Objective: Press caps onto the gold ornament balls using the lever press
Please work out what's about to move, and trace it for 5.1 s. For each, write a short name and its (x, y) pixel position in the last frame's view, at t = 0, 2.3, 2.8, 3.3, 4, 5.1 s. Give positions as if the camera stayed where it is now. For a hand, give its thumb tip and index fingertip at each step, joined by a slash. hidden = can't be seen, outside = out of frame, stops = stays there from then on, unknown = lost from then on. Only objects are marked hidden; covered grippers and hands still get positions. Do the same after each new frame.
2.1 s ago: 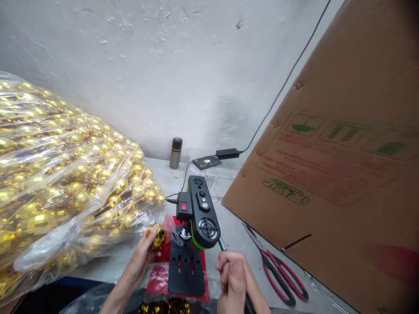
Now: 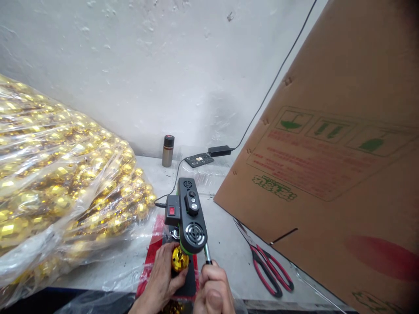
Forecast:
gold faceted ornament ball: hidden hidden (129, 222) (128, 240) (157, 255) (181, 258)
metal press lever with black grip: (211, 271) hidden hidden hidden (224, 277) (216, 277)
left hand: (182, 265)/(177, 249) (119, 241)/(125, 238) (126, 207)/(121, 213) (121, 234)/(127, 225) (150, 242)/(159, 245) (180, 269)/(179, 246)

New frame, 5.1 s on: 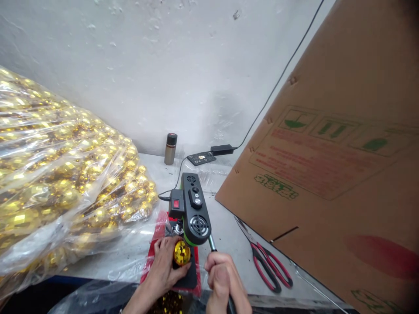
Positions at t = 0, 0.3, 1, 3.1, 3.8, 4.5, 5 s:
gold faceted ornament ball: hidden hidden hidden hidden (171, 247) (181, 253) (181, 253)
left hand: (182, 263)/(181, 241) (181, 264)/(181, 242) (181, 264)/(181, 243) (150, 221)/(153, 208) (173, 241)/(167, 236) (180, 261)/(181, 244) (180, 262)/(180, 245)
right hand: (219, 264)/(200, 284) (217, 272)/(200, 289) (217, 276)/(197, 289) (218, 262)/(200, 288) (222, 253)/(204, 269) (222, 260)/(200, 279) (218, 273)/(198, 289)

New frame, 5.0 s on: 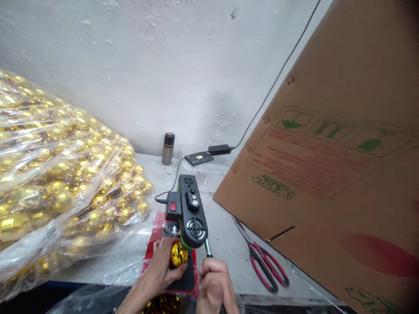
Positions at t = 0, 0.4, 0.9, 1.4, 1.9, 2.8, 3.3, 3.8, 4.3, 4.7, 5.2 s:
gold faceted ornament ball: hidden hidden hidden hidden hidden hidden (161, 256) (174, 249) (180, 254) stops
metal press lever with black grip: (212, 268) (212, 268) (211, 266) (212, 267) (215, 270) (216, 272) (220, 275) (220, 274) (217, 272) (214, 269) (212, 268)
right hand: (215, 276)/(195, 292) (214, 277)/(195, 289) (214, 278)/(196, 288) (212, 279)/(197, 292) (213, 267)/(201, 285) (211, 263)/(198, 271) (215, 260)/(199, 271) (215, 264)/(200, 284) (217, 268)/(198, 290) (213, 278)/(197, 291) (212, 278)/(198, 292)

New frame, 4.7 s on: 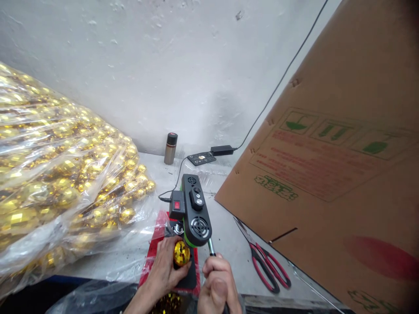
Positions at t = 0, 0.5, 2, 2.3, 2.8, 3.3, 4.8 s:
gold faceted ornament ball: (181, 253) (182, 253) (168, 279) hidden hidden hidden hidden
gold faceted ornament ball: hidden hidden hidden hidden (143, 241) (171, 246) (181, 251)
metal press lever with black grip: (216, 267) (214, 266) (220, 271) (218, 267) (225, 269) stops
left hand: (181, 261)/(180, 244) (182, 262)/(181, 242) (168, 290)/(165, 253) (132, 220)/(135, 213) (143, 234)/(144, 231) (176, 247)/(168, 234) (180, 261)/(179, 239)
right hand: (215, 276)/(199, 288) (214, 276)/(200, 290) (217, 260)/(205, 279) (213, 263)/(203, 281) (219, 254)/(205, 271) (217, 257)/(204, 277) (223, 255)/(206, 282)

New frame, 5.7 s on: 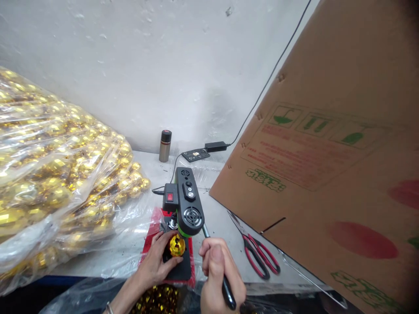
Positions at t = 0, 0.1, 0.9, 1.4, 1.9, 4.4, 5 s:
gold faceted ornament ball: hidden hidden hidden hidden hidden (140, 224) (157, 244)
metal press lever with black grip: (216, 260) (215, 260) (208, 259) (208, 257) (208, 257) (211, 256) (216, 260)
left hand: (176, 257)/(175, 234) (175, 258)/(174, 234) (176, 260)/(174, 235) (176, 259)/(174, 234) (177, 259)/(175, 234) (140, 220)/(140, 216) (158, 250)/(158, 232)
right hand: (212, 246)/(196, 267) (211, 247)/(196, 269) (206, 263)/(192, 279) (206, 264)/(192, 276) (207, 263)/(194, 276) (210, 247)/(199, 269) (214, 244)/(195, 267)

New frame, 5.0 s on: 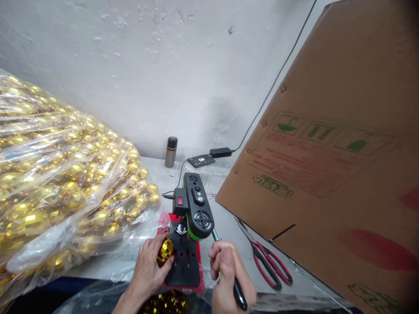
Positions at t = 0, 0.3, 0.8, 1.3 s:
gold faceted ornament ball: (164, 249) (153, 253) (165, 241) (177, 250)
left hand: (166, 255)/(165, 237) (155, 255)/(153, 241) (163, 234)/(163, 230) (178, 256)/(175, 236)

